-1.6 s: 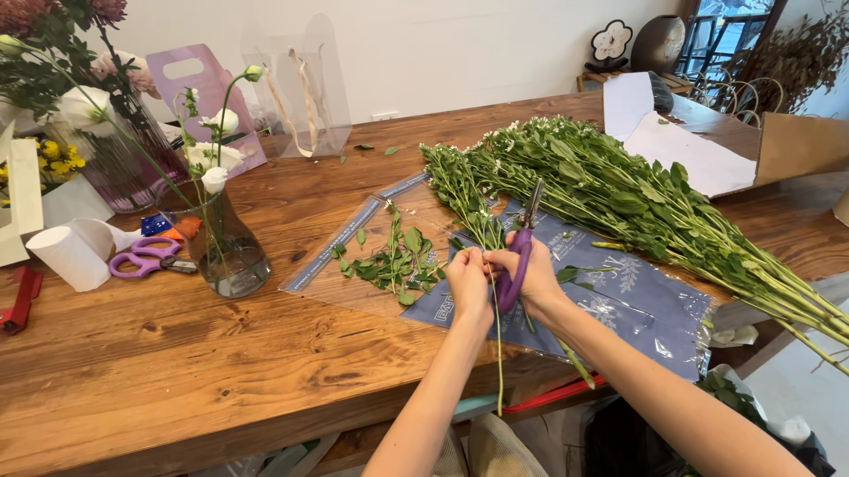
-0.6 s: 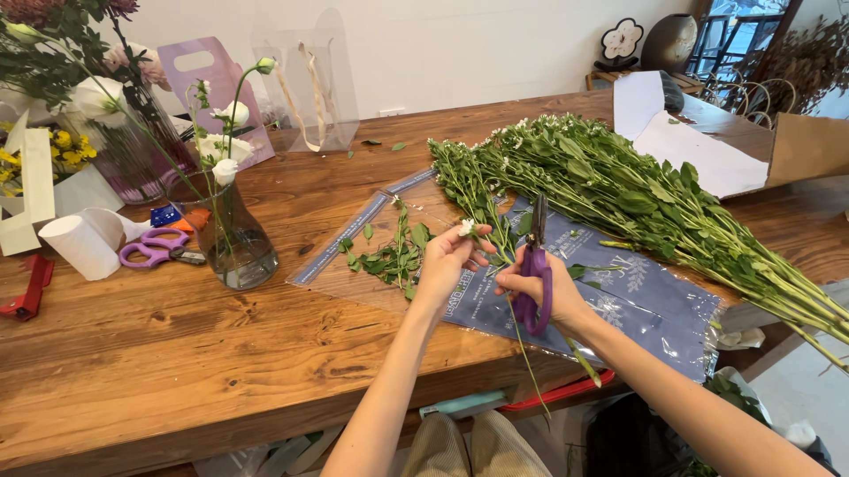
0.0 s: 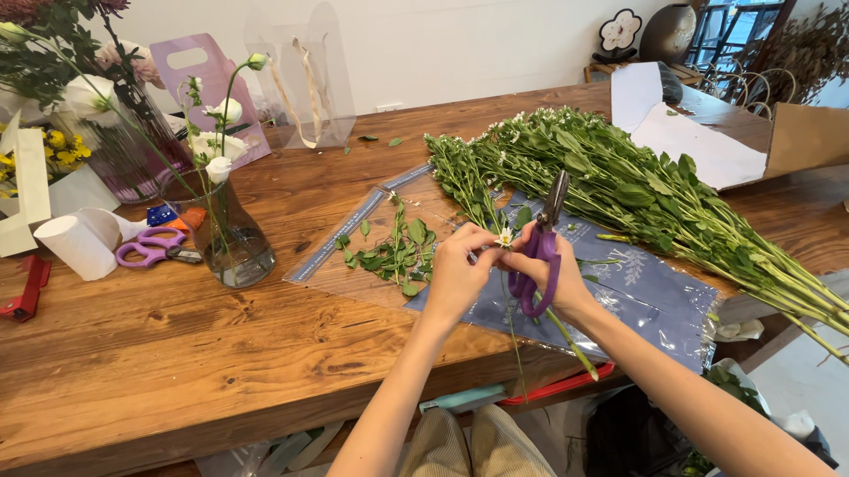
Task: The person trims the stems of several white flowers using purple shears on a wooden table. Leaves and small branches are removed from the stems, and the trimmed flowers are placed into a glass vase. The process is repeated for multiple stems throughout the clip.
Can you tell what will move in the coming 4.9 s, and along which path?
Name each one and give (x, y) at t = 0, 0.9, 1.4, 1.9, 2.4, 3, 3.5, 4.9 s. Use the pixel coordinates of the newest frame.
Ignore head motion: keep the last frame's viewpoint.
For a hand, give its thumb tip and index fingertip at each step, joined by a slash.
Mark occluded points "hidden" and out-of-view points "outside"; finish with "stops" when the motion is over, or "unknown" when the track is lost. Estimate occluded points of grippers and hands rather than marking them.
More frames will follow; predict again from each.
purple-handled shears: (543, 242) (564, 271) (567, 266) (574, 274) (555, 280) (543, 228) (488, 251) (543, 190)
thick branching stem of small white flowers: (486, 219) (486, 219) (512, 237) (505, 264) (504, 263) (504, 275) (492, 264) (492, 264)
thin white flower sprig: (509, 298) (447, 261) (437, 266) stops
thin white flower sprig: hidden hidden hidden hidden hidden (506, 205) (457, 233) (495, 202)
left hand: (497, 246)/(504, 247) (425, 233)/(427, 224) (505, 232)/(505, 248) (511, 250)/(502, 263) (511, 252)/(505, 264) (512, 277)/(510, 288) (449, 201)/(455, 199) (507, 216)/(503, 214)
right hand: (496, 254)/(518, 241) (532, 288)/(552, 271) (531, 283)/(543, 271) (586, 291)/(566, 262) (568, 295)/(555, 270) (508, 239)/(524, 229) (460, 275)/(467, 258) (505, 184)/(530, 181)

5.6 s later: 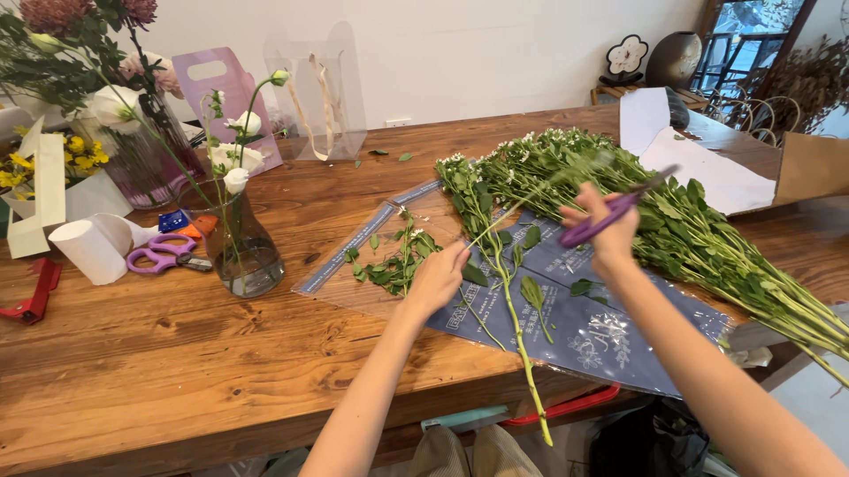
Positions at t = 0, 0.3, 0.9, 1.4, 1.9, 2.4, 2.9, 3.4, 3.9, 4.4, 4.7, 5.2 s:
purple-handled shears: (613, 209) (565, 211) (566, 276) (535, 300) (537, 285) (539, 282) (522, 285) (510, 292) stops
thin white flower sprig: (511, 212) (530, 219) (532, 284) (505, 307) (506, 304) (508, 306) (502, 312) (484, 316) (489, 318) (490, 309) (494, 306) (488, 312)
left hand: (471, 253)/(465, 272) (487, 263)/(485, 282) (481, 305)/(492, 298) (489, 286)/(488, 279) (489, 283)/(484, 284) (495, 293)/(492, 289) (432, 286)/(433, 284) (443, 278)/(444, 281) (453, 291)/(454, 284) (461, 290)/(460, 285) (440, 285)/(443, 284) (449, 282)/(451, 279)
right hand: (589, 180)/(608, 196) (527, 205)/(550, 205) (537, 299)/(547, 280) (502, 333)/(511, 317) (501, 301)/(515, 289) (503, 297)/(517, 285) (496, 308)/(505, 293) (486, 318)/(491, 299) (486, 318)/(492, 299) (490, 314)/(496, 297) (492, 311)/(499, 295) (487, 318)/(495, 298)

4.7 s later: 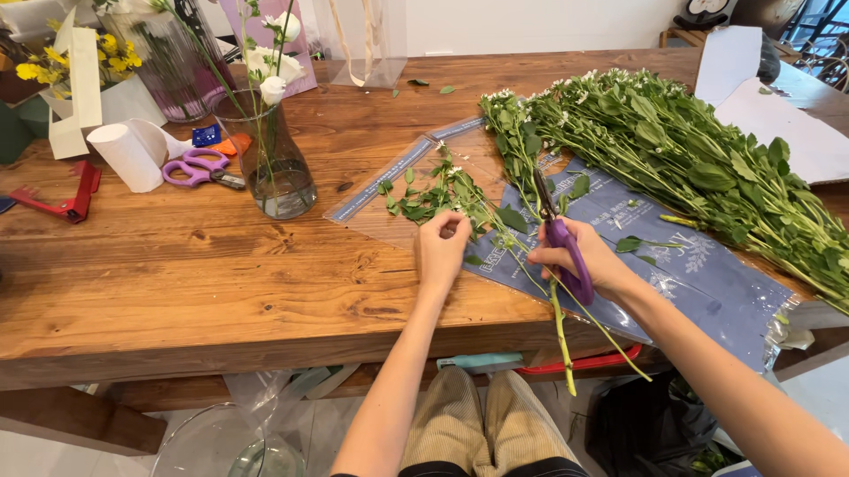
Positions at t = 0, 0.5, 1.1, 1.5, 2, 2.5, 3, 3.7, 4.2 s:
thin white flower sprig: (531, 254) (524, 259) (526, 260) (528, 257) (541, 269) (534, 263) (535, 267) (529, 265) (538, 262)
left hand: (476, 227)/(479, 226) (487, 225)/(488, 223) (491, 235)/(489, 230) (487, 234)/(484, 233) (493, 231)/(497, 225) (494, 231)/(498, 222) (508, 241)/(507, 234) (481, 217)/(484, 224) (489, 232)/(491, 229)
right hand: (528, 258)/(538, 243) (523, 265)/(533, 246) (526, 268)/(535, 249) (524, 266)/(534, 247) (528, 264)/(538, 244) (525, 270)/(534, 248) (525, 270)/(533, 247) (522, 276)/(530, 253) (535, 266)/(543, 248)

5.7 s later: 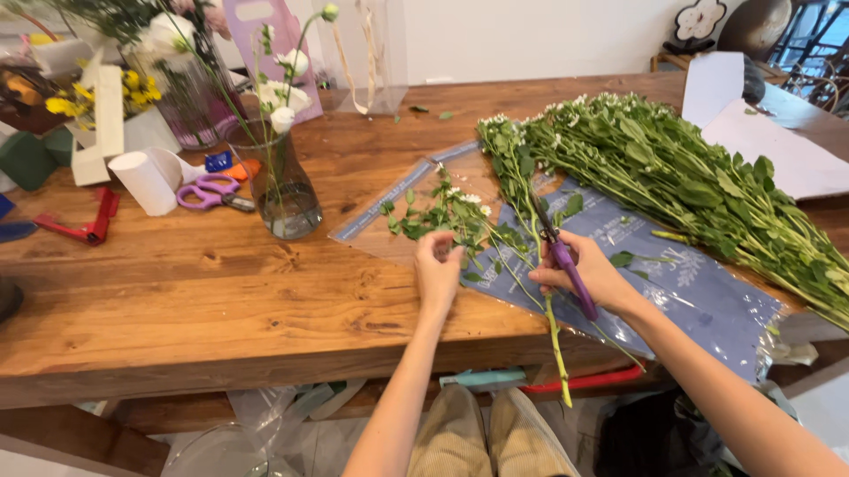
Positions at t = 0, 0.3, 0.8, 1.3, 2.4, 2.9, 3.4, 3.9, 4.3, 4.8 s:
purple-handled shears: (561, 254) (533, 223) (457, 218) (475, 256) (473, 259) (512, 244) (584, 267) (626, 266) (610, 269) (621, 261)
thick branching stem of small white flowers: (533, 232) (533, 232) (533, 232) (533, 232) (533, 232) (533, 232) (533, 232) (559, 242) (560, 256) (553, 256)
thin white flower sprig: (533, 268) (496, 239) (342, 130) outside (230, 88) (260, 119) stops
white lisianthus stem with bud: (281, 99) (281, 99) (281, 99) (281, 99) (223, 55) (218, 83) (240, 88) stops
left hand: (464, 251)/(453, 235) (496, 226)/(493, 222) (360, 157)/(357, 155) outside (258, 86)/(240, 86) (222, 111)/(184, 90) (489, 224)/(493, 224) (542, 221)/(535, 228) (547, 232)/(541, 239) (550, 230)/(542, 236)
right hand: (529, 280)/(539, 259) (499, 250)/(510, 230) (422, 224)/(438, 219) (453, 274)/(475, 261) (451, 277)/(473, 258) (483, 268)/(500, 251) (551, 284)/(570, 272) (593, 272)/(603, 266) (626, 289)/(611, 266) (637, 281)/(617, 252)

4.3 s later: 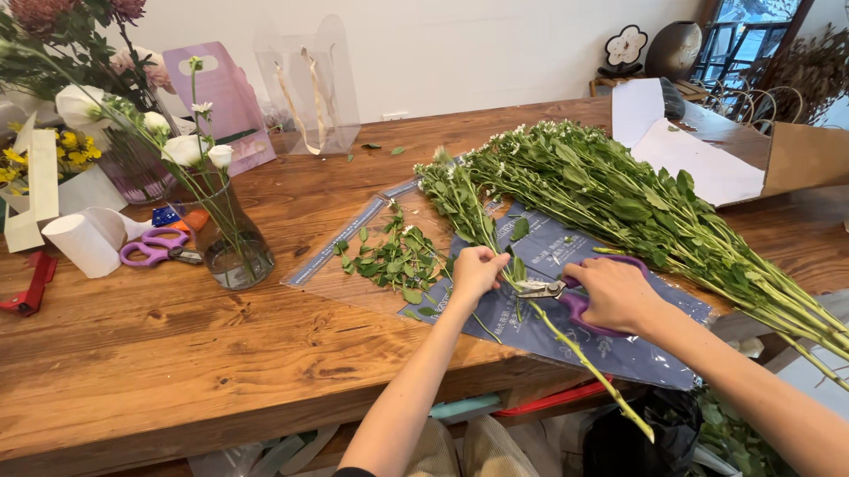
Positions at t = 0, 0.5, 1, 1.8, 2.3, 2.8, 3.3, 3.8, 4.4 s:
purple-handled shears: (568, 290) (578, 280) (531, 219) (535, 223) (534, 220) (555, 205) (560, 206) (618, 200) (569, 242)
thin white flower sprig: hidden hidden (503, 240) (496, 244) (501, 230) (516, 219) (516, 218) (549, 220) (538, 288)
left hand: (507, 258)/(503, 265) (509, 257)/(503, 263) (514, 298)/(503, 303) (490, 214)/(489, 217) (503, 219)/(498, 215) (464, 219)/(470, 224) (513, 226)/(514, 241) (487, 258)/(484, 266) (488, 245)/(490, 242)
right hand: (584, 308)/(569, 287) (595, 299)/(574, 272) (499, 233)/(514, 223) (498, 234)/(506, 227) (500, 229)/(515, 221) (517, 212)/(534, 205) (524, 213)/(544, 205) (589, 196)/(606, 196) (530, 255)/(544, 240)

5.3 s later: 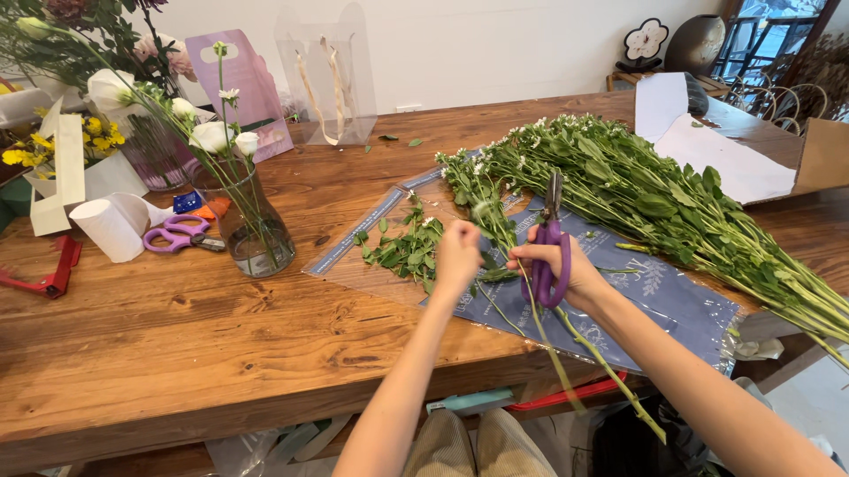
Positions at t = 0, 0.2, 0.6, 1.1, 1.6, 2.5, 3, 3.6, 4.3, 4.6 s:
purple-handled shears: (550, 236) (548, 240) (554, 239) (554, 241) (548, 247) (537, 247) (534, 246) (533, 202) (457, 279) (457, 279)
thin white flower sprig: (528, 285) (532, 288) (534, 285) (534, 290) (529, 291) (520, 288) (516, 288) (497, 253) (92, 97) (181, 158)
left hand: (479, 234)/(485, 236) (484, 236)/(483, 229) (515, 249)/(513, 251) (471, 231)/(475, 233) (497, 244)/(495, 245) (488, 242)/(485, 240) (472, 232)/(479, 228) (500, 272)/(496, 266) (112, 107)/(118, 102) (191, 185)/(192, 177)
right hand: (508, 250)/(524, 238) (509, 256)/(521, 244) (512, 252)/(526, 241) (513, 256)/(528, 243) (507, 265)/(522, 251) (500, 268)/(514, 253) (497, 267)/(510, 254) (486, 216)/(504, 203) (441, 305)/(455, 288) (441, 304)/(455, 286)

